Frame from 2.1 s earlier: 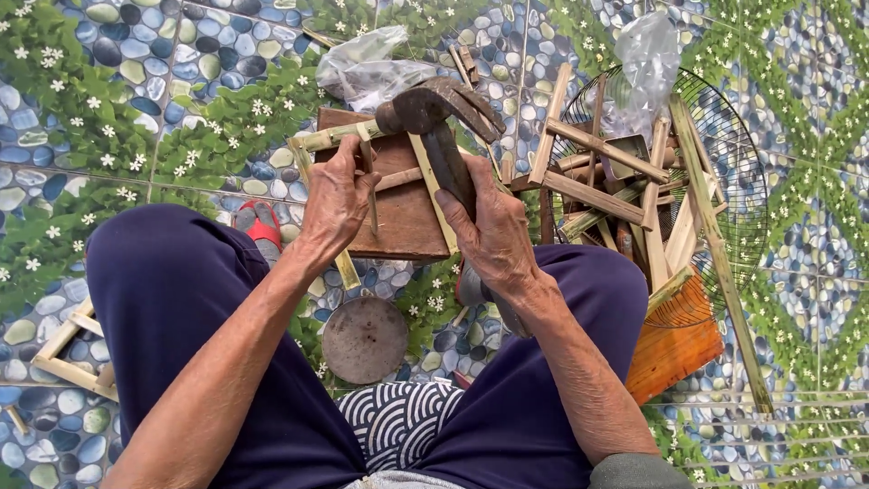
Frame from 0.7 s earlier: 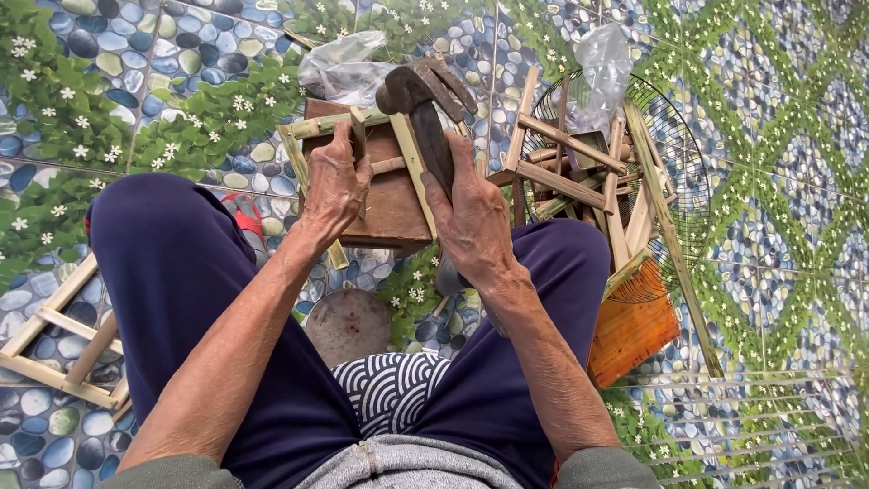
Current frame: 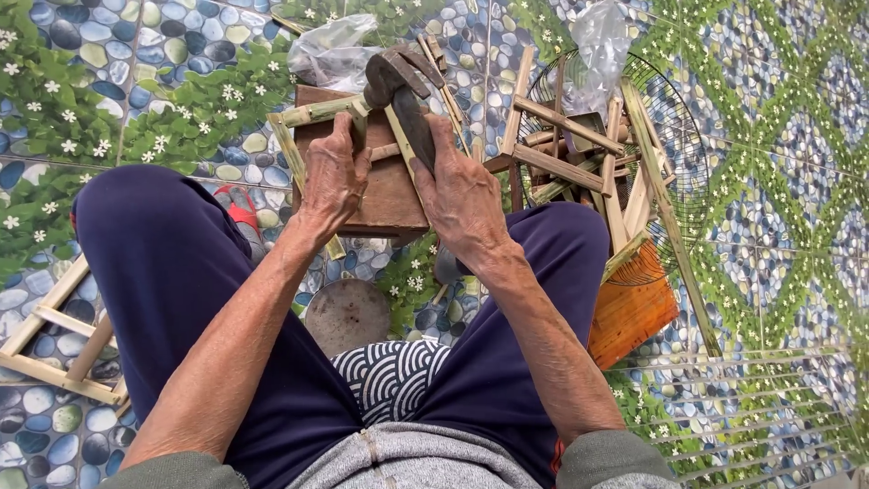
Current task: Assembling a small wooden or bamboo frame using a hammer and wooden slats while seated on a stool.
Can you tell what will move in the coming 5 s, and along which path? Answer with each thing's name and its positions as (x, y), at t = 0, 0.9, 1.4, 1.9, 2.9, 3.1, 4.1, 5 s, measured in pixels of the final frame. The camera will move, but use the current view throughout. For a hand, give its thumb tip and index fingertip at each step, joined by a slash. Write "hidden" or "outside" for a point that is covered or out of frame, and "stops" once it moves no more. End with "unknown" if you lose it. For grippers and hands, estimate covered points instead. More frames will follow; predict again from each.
claw hammer: (421, 140) (456, 144) (489, 143) (604, 166) (604, 217) (601, 218) (596, 210) (596, 210)
flat bamboo slat: (358, 149) (355, 155) (357, 148) (357, 129) (381, 124) (381, 128) (337, 99) (275, 74)
small bamboo frame: (372, 155) (372, 155) (372, 155) (372, 155) (372, 155) (372, 155) (372, 155) (353, 163)
left hand: (369, 151)/(357, 134) (360, 149)/(353, 128) (364, 148)/(355, 134) (365, 111)/(366, 100) (385, 106)/(388, 85) (386, 105)/(388, 86) (328, 57)/(330, 48) (257, 13)/outside
right hand: (419, 161)/(425, 119) (439, 150)/(443, 115) (464, 130)/(467, 114) (594, 175)/(597, 161) (591, 218)/(610, 210) (590, 222)/(609, 213) (756, 252)/(639, 265) (398, 151)/(398, 136)

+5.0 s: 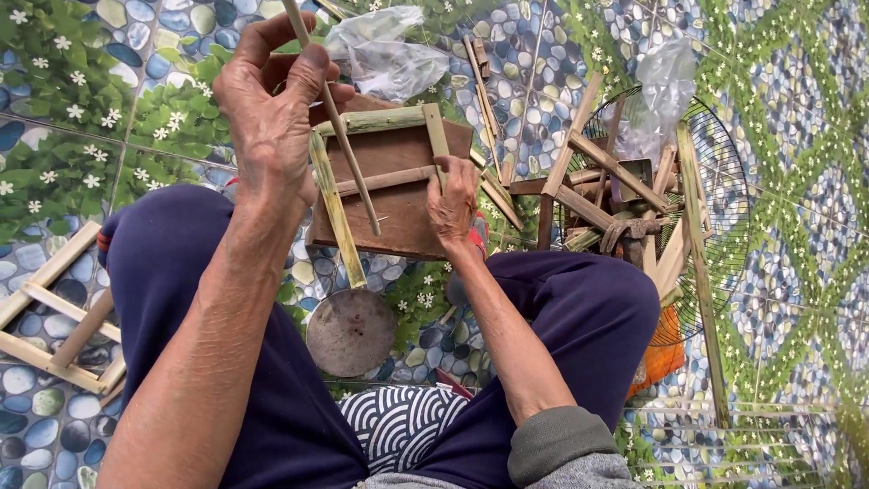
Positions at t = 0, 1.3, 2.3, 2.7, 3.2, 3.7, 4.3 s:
flat bamboo slat: (330, 111) (389, 140) (355, 144) (356, 142) (352, 137) (353, 133) (351, 125)
small bamboo frame: (384, 181) (430, 193) (453, 192) stops
left hand: (321, 41)/(307, 19) (434, 123)/(416, 97) (410, 114)/(408, 90) (409, 115)/(411, 89) (408, 116)/(410, 87) (410, 115)/(412, 86) (408, 109)/(412, 82)
right hand: (436, 174)/(438, 159) (456, 152)/(453, 136) (466, 150)/(459, 131) stops

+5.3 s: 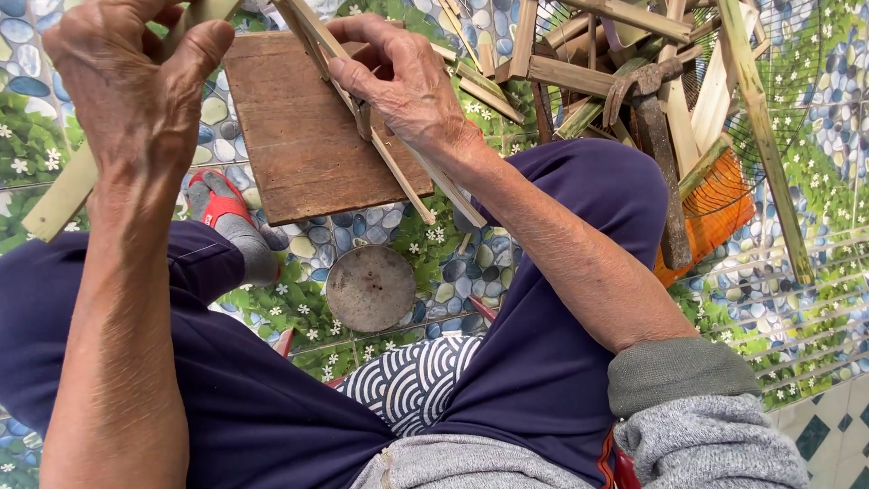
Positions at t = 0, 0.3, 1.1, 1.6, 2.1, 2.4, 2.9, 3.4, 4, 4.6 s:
claw hammer: (660, 147) (660, 147) (660, 147) (660, 147) (660, 147) (660, 147) (660, 147) (657, 139) (766, 63) outside
flat bamboo slat: (143, 95) (139, 95) (150, 94) (142, 93) (157, 91) (148, 91) (179, 49) (173, 82) (148, 88) (146, 83)
left hand: (222, 22)/(185, 43) outside/(184, 27) (227, 24)/(196, 35) (232, 21)/(184, 40) (240, 23)/(226, 7) (250, 17)/(222, 19) (247, 24)/outside (248, 30)/outside (253, 22)/outside (253, 22)/outside
right hand: (333, 61)/(322, 35) (335, 57)/(324, 34) (333, 58)/(322, 33) (335, 53)/(319, 34) (334, 59)/(326, 29) (339, 62)/(329, 30) (394, 24)/outside (637, 150)/(669, 137) (732, 53)/(735, 41) outside

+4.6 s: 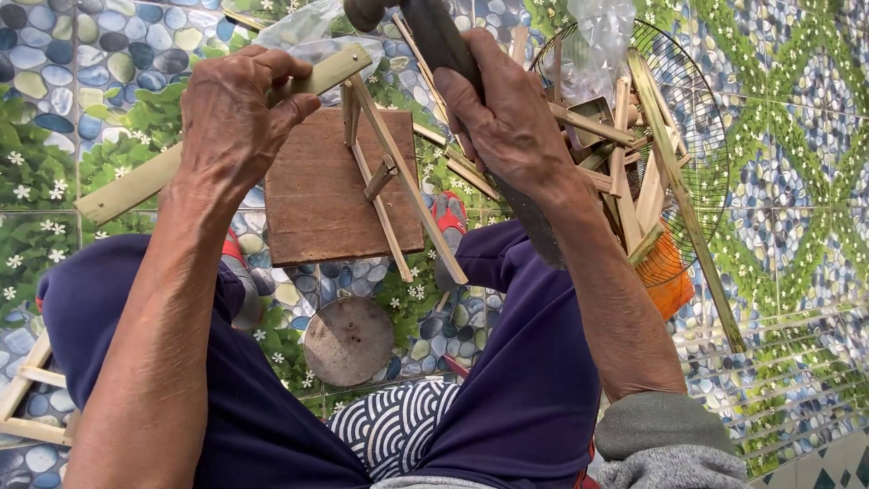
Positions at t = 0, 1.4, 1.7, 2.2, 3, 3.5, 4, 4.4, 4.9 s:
claw hammer: (468, 102) (433, 120) (447, 139) (455, 227) (487, 217) (496, 205) (502, 201) (494, 170) (440, 152)
left hand: (317, 101)/(306, 74) (315, 95)/(303, 82) (317, 100)/(308, 76) (318, 95)/(305, 82) (320, 102)/(300, 96) (312, 99)/(294, 97) (320, 109)/(306, 83) (315, 102)/(302, 95) (317, 100)/(301, 97)
right hand: (437, 81)/(441, 70) (416, 118)/(434, 99) (418, 130)/(440, 114) (405, 232)/(434, 204) (443, 228)/(464, 202) (454, 222)/(462, 181) (463, 211)/(469, 180) (467, 130)/(474, 127) (408, 127)/(423, 102)

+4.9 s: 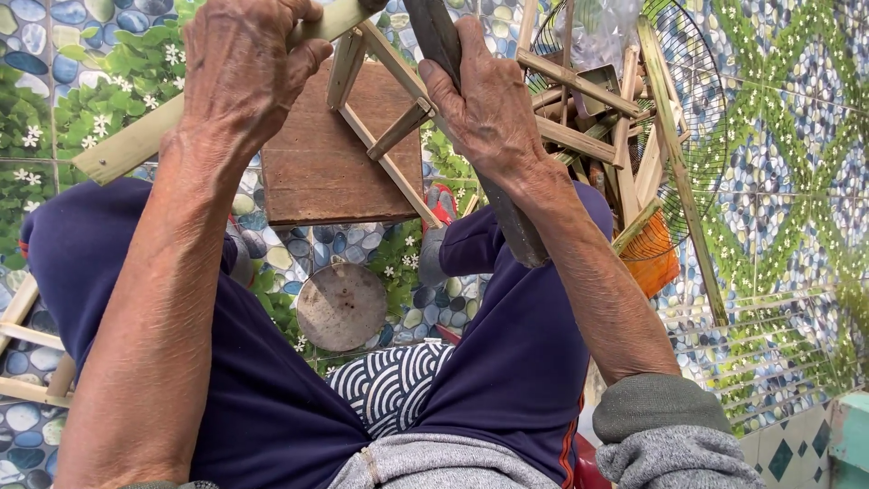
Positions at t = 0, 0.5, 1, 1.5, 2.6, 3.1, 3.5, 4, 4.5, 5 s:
claw hammer: (462, 95) (452, 96) (459, 92) (476, 94) (488, 113) (482, 123) (477, 131) (470, 141) (457, 145) (456, 130)
flat bamboo slat: (228, 84) (234, 90) (238, 89) (236, 92) hidden hidden (238, 91) (254, 97) (263, 102) (306, 64)
small bamboo frame: (398, 130) (395, 133) (400, 134) (401, 132) hidden hidden (403, 139) (418, 133) (411, 136) (409, 126)
right hand: (423, 73)/(439, 47) (413, 68)/(444, 48) (425, 61)/(453, 49) (428, 37)/(456, 0) (432, 73)/(453, 69) unknown

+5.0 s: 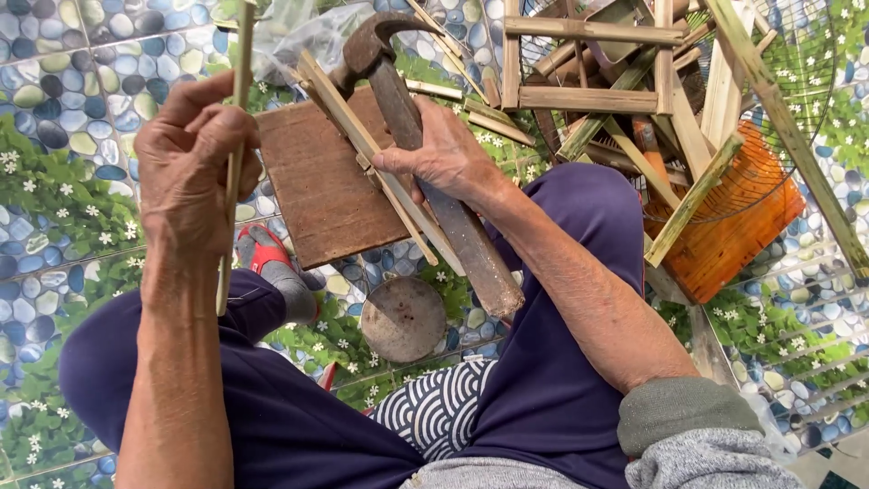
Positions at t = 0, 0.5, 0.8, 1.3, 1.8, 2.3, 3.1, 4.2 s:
claw hammer: (424, 152) (444, 138) (485, 136) (452, 177) (462, 115) (416, 129) (417, 139) (371, 167)
flat bamboo slat: (235, 152) (249, 159) (246, 161) (239, 166) (289, 185) (284, 171) (280, 163) (303, 141)
small bamboo frame: (369, 166) (385, 163) (399, 155) (373, 165) (346, 168) stops
left hand: (240, 116)/(236, 86) (261, 126)/(261, 93) (222, 112)/(275, 84) (208, 108)/(266, 76) (289, 142)/(294, 87) (305, 141)/(293, 79) (299, 139)/(297, 84) (316, 129)/(288, 85)
right hand: (368, 158)/(391, 113) (399, 142)/(414, 116) (447, 128)/(461, 96) (426, 170)/(432, 162) (434, 113)/(447, 83) (400, 139)/(396, 100) (402, 146)/(390, 102) (337, 157)/(351, 128)

